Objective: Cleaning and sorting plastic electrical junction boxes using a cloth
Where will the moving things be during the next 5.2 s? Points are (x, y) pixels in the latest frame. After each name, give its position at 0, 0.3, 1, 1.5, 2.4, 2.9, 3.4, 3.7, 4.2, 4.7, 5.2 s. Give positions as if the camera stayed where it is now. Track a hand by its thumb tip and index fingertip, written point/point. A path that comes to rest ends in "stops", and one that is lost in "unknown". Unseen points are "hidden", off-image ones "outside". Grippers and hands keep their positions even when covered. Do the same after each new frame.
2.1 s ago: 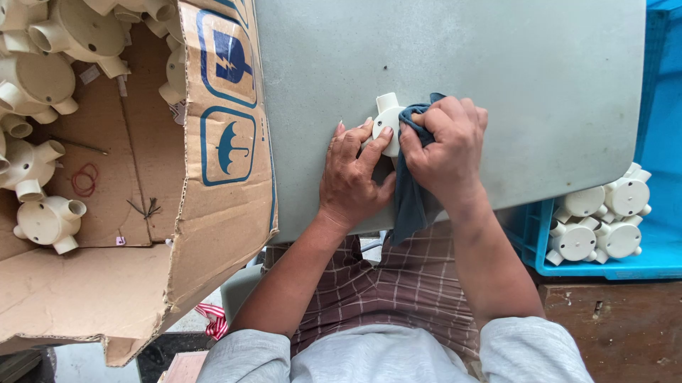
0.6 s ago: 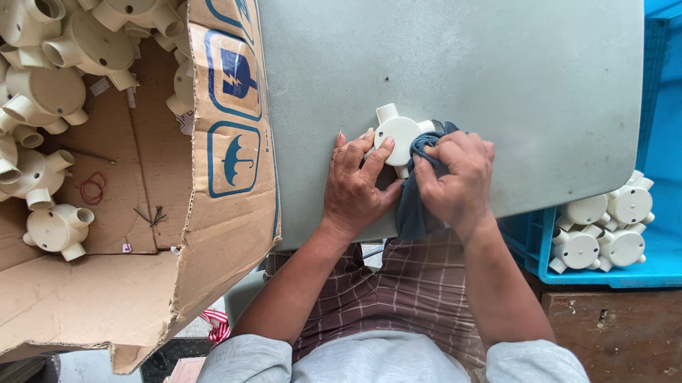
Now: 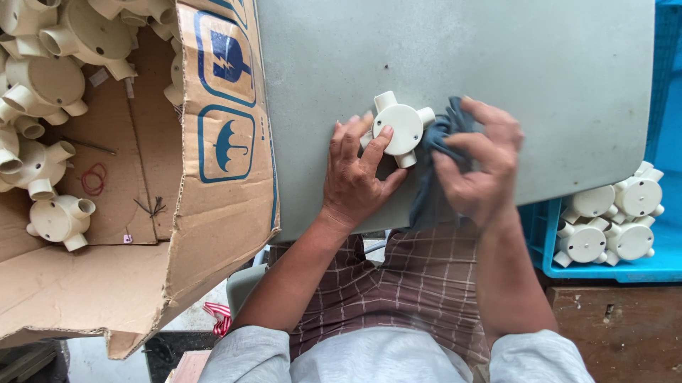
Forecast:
white four-way plastic junction box: (397, 129) (392, 130) (393, 133) (391, 129) (382, 119) (363, 108) (349, 90) (346, 81) (354, 85) (393, 73) (529, 127)
dark blue cloth: (442, 149) (411, 162) (424, 164) (433, 162) (439, 106) (437, 128) (456, 104) stops
left hand: (407, 165)/(390, 131) (400, 161)/(397, 128) (401, 168)/(401, 130) (405, 163)/(396, 127) (402, 159)/(386, 118) (374, 145)/(356, 98) (360, 129)/(345, 78) (355, 123)/(342, 69) (377, 111)/(354, 73) (406, 105)/(361, 48) (512, 180)/(505, 103)
right hand: (436, 148)/(444, 146) (391, 173)/(400, 164) (424, 135)/(428, 130) (433, 141)/(434, 135) (450, 48)/(441, 45) (419, 111)/(422, 90) (395, 97)/(386, 54) (400, 91)/(401, 15) (397, 100)/(383, 52) (417, 100)/(418, 60) (541, 155)/(570, 122)

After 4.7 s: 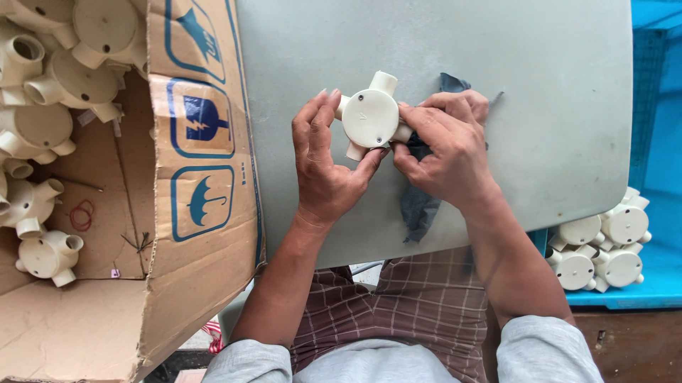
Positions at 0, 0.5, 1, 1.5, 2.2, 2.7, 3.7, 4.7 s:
white four-way plastic junction box: (371, 117) (505, 176) (601, 269) (622, 297) (612, 311) outside outside (646, 250)
left hand: (386, 145)/(338, 95) (489, 225)/(477, 155) (560, 307)/(585, 249) (577, 334)/(607, 279) (568, 347)/(591, 290) (630, 336)/(667, 268) outside (645, 239)/(626, 236)
right hand: (397, 142)/(395, 105) (518, 199)/(543, 171) (597, 289)/(640, 270) (615, 315)/(660, 299) (609, 329)/(654, 312) (677, 327)/outside outside (650, 264)/(647, 257)

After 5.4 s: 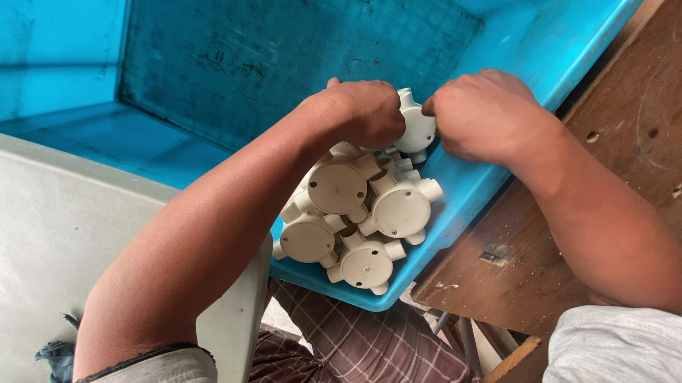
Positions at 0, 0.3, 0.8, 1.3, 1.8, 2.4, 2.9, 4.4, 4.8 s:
white four-way plastic junction box: (413, 129) (415, 131) (393, 197) hidden hidden hidden hidden hidden hidden
left hand: (389, 125)/(383, 131) (409, 118)/(406, 115) (361, 239)/(356, 204) outside outside outside outside outside outside
right hand: (458, 129)/(430, 126) (469, 140)/(442, 128) (422, 232)/(401, 211) outside outside outside outside outside outside

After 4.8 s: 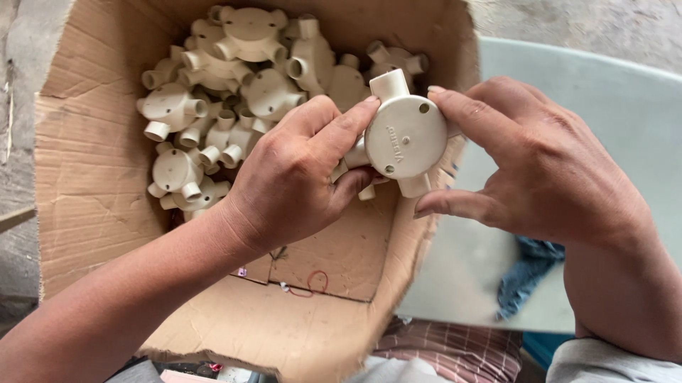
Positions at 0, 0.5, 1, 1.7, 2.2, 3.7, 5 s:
dark blue cloth: (530, 268) (530, 268) (530, 268) (530, 268) (530, 268) (530, 268) (534, 245)
white four-way plastic junction box: (405, 136) (599, 264) (640, 289) (555, 252) (536, 224) (543, 217) (517, 212)
left hand: (376, 173)/(369, 98) (572, 295)/(627, 247) (599, 340)/(669, 278) (542, 296)/(575, 238) (545, 271)/(555, 210) (557, 268)/(554, 200) (516, 248)/(548, 192)
right hand: (421, 212)/(435, 95) (596, 343)/(672, 261) (630, 356)/outside (551, 305)/(591, 250) (548, 235)/(558, 219) (578, 229)/(569, 213) (544, 235)/(533, 219)

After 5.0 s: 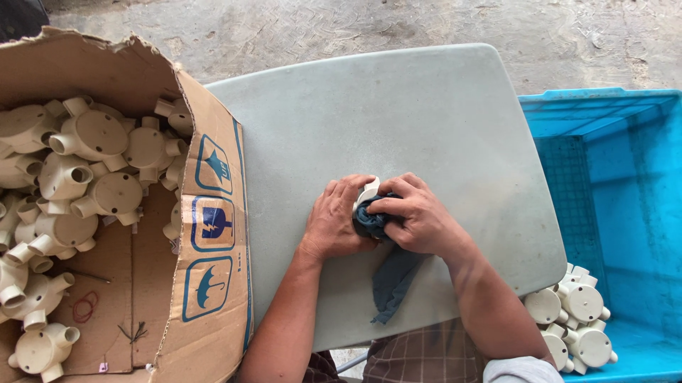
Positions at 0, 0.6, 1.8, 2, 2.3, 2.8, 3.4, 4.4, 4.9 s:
right hand: (389, 221)/(366, 209) (380, 212)/(376, 192) (382, 223)/(374, 209) (386, 210)/(377, 196) (372, 228)/(366, 205) (378, 220)/(375, 210) (366, 219)/(358, 206) (380, 217)/(382, 212) (377, 200)/(378, 195)

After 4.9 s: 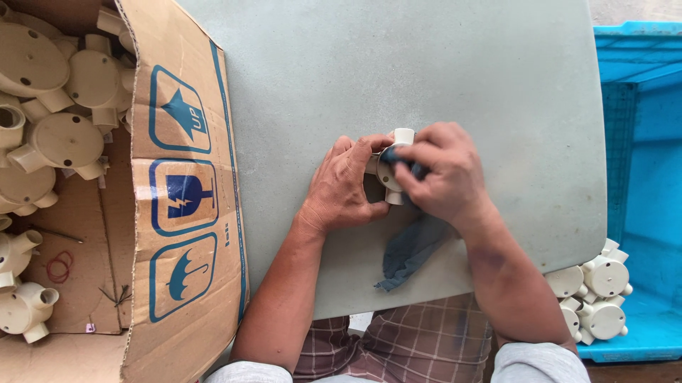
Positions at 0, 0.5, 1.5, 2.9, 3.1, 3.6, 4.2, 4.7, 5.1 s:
dark blue cloth: (413, 207) (409, 216) (424, 208) (420, 209) (404, 216) (409, 210) (417, 206) (428, 207) (435, 209)
white four-way plastic junction box: (396, 167) (395, 167) (397, 166) (391, 167) (390, 163) (385, 164) (390, 164) (395, 149) (390, 148)
left hand: (381, 206)/(390, 142) (382, 206)/(388, 136) (387, 207)/(395, 136) (401, 204)/(392, 138) (391, 193)/(384, 136) (403, 200)/(386, 123) (407, 202)/(386, 121) (402, 191)/(397, 134) (401, 192)/(388, 132)
right hand: (395, 162)/(397, 156) (394, 187)/(398, 183) (415, 156)/(418, 152) (410, 156)/(412, 151) (386, 195)/(396, 191) (388, 162)/(394, 156) (410, 154)/(417, 154) (419, 157)/(430, 156) (423, 167)/(431, 165)

